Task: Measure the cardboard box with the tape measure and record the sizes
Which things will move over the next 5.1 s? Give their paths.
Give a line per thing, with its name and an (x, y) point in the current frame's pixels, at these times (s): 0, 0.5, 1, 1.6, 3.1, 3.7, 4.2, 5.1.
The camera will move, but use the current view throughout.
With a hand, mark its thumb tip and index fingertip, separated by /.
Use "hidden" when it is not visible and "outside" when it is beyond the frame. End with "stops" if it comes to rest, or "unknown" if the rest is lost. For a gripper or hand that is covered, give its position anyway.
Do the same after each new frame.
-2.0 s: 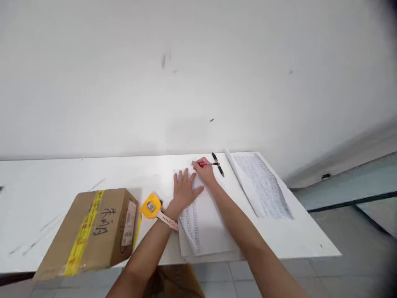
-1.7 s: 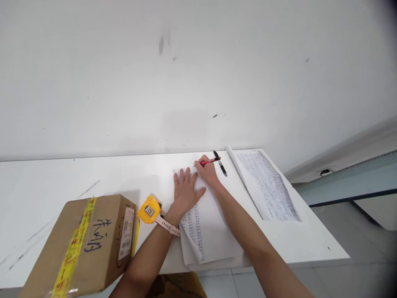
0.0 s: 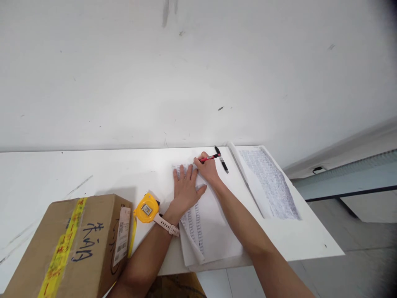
red pen: (208, 158) (209, 158) (209, 157) (210, 157) (210, 158) (211, 157) (206, 169) (298, 281)
stack of partly written paper sheets: (211, 220) (211, 220) (211, 220) (211, 220) (211, 220) (211, 220) (211, 220) (224, 216)
right hand: (196, 160)/(200, 163) (197, 161)/(202, 164) (197, 161)/(202, 163) (199, 160)/(204, 163) (199, 160)/(204, 163) (200, 160)/(204, 162) (202, 158)/(197, 154) (276, 248)/(267, 236)

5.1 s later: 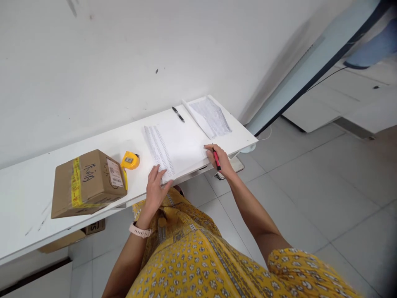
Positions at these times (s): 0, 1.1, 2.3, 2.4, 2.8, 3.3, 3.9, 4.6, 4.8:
red pen: (216, 159) (202, 168) (150, 162) stops
yellow tape measure: (130, 161) (130, 161) (128, 166) (127, 165) (133, 200) (105, 235) (109, 264) (86, 280) (86, 271)
stack of partly written paper sheets: (177, 147) (174, 153) (175, 158) stops
left hand: (170, 179)/(166, 171) (173, 186)/(171, 181) (139, 199)/(141, 194) (137, 206)/(139, 200) (146, 217)/(109, 198) (77, 272)/(101, 219) (88, 295)/(115, 239) outside/(95, 238) (49, 291)/(79, 250)
right hand: (209, 152)/(205, 149) (197, 157)/(194, 154) (128, 176)/(121, 161) (127, 174)/(119, 162) (127, 214)/(122, 186) (115, 216)/(108, 209) (100, 247)/(117, 234) (61, 187)/(79, 181) (61, 163)/(77, 163)

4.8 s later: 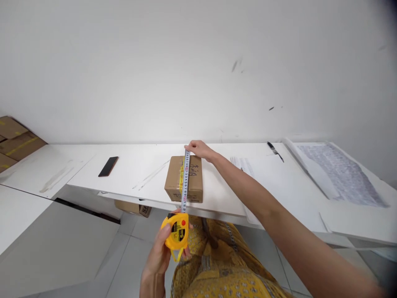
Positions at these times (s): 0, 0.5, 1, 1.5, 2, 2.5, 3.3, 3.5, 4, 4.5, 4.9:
yellow tape measure: (176, 231) (181, 231) (181, 223) (142, 183) (153, 184) (159, 211) (154, 226) (157, 209) (178, 185) (182, 189) (182, 194)
cardboard box with yellow tape: (184, 178) (184, 178) (184, 178) (184, 178) (184, 178) (184, 178) (182, 174) (181, 169) (181, 164) (182, 163) (181, 160)
left hand: (170, 225)/(181, 212) (174, 221)/(185, 211) (179, 215)/(185, 207) (141, 176)/(147, 174) (153, 178)/(158, 174) (161, 223)/(173, 198) (149, 228)/(158, 208) (155, 210)/(161, 193) (181, 180)/(182, 175) (188, 187)/(186, 177) (188, 192)/(185, 182)
right hand: (184, 147)/(191, 151) (184, 157)/(186, 159) (185, 153)/(187, 156) (205, 181)/(207, 186) (199, 183)/(198, 182) (204, 194)/(208, 198) (187, 186)/(185, 169) (185, 167)/(185, 158) (185, 153)/(182, 147) (187, 149)/(178, 146) (187, 147)/(178, 144)

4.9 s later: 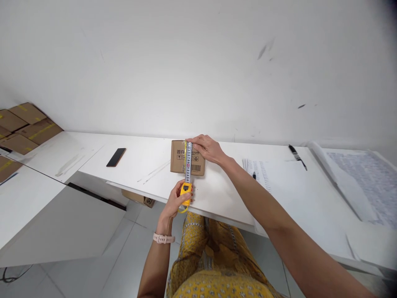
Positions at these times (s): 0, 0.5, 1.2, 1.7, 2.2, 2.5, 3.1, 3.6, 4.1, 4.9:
red pen: (254, 176) (254, 176) (254, 176) (259, 182) (312, 143) (292, 152) stops
yellow tape measure: (186, 194) (180, 219) (239, 223) (224, 173) (220, 172) stops
cardboard box with yellow tape: (188, 157) (186, 166) (186, 160) stops
left hand: (192, 193)/(190, 181) (182, 225)/(185, 201) (249, 243)/(237, 201) (228, 179)/(225, 164) (271, 166)/(277, 161) (278, 176)/(278, 164) (280, 180)/(275, 163) (280, 179)/(270, 161) stops
right hand: (195, 144)/(186, 141) (190, 175)/(183, 168) (255, 208)/(244, 203) (257, 174)/(252, 171) (294, 136)/(291, 143) (277, 145)/(277, 147) (276, 150)/(282, 154) stops

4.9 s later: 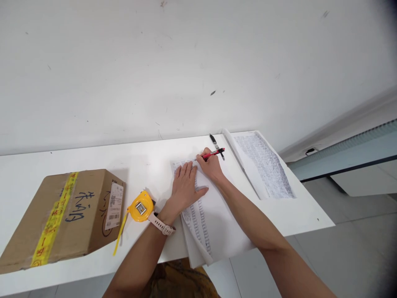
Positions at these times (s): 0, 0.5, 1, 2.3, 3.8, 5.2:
red pen: (212, 154) (211, 154) (213, 154) (215, 157) (195, 182) (195, 182)
yellow tape measure: (141, 207) (141, 207) (141, 207) (141, 207) (127, 281) outside
left hand: (206, 187)/(196, 167) (206, 187)/(196, 167) (206, 187)/(197, 168) (204, 186)/(196, 167) outside unknown
right hand: (198, 155)/(203, 160) (198, 156)/(204, 160) (199, 156)/(204, 159) (208, 149)/(203, 148) outside (40, 203)/(72, 198)

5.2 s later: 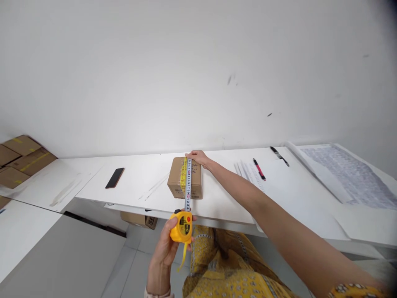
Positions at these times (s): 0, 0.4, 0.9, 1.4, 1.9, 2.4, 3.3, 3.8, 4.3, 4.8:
yellow tape measure: (182, 227) (154, 205) (163, 170) (164, 175) (155, 178) (162, 192) (161, 193) (179, 179) (180, 178) (176, 182)
cardboard box with yellow tape: (185, 177) (185, 177) (185, 177) (185, 177) (185, 177) (185, 177) (184, 171) (184, 164) stops
left hand: (178, 217)/(187, 211) (148, 195)/(157, 192) (159, 164)/(163, 166) (158, 167)/(160, 171) (149, 174)/(151, 174) (158, 192)/(160, 186) (157, 191)/(161, 183) (180, 175)/(181, 170) (176, 173)/(182, 170) (173, 176)/(179, 172)
right hand: (184, 156)/(190, 159) (195, 162)/(202, 165) (197, 176)/(202, 180) (194, 175)/(200, 176) (194, 175)/(201, 177) (202, 179)/(204, 185) (189, 176)/(187, 162) (189, 156)/(183, 145) (188, 153)/(179, 147) (187, 153)/(179, 147)

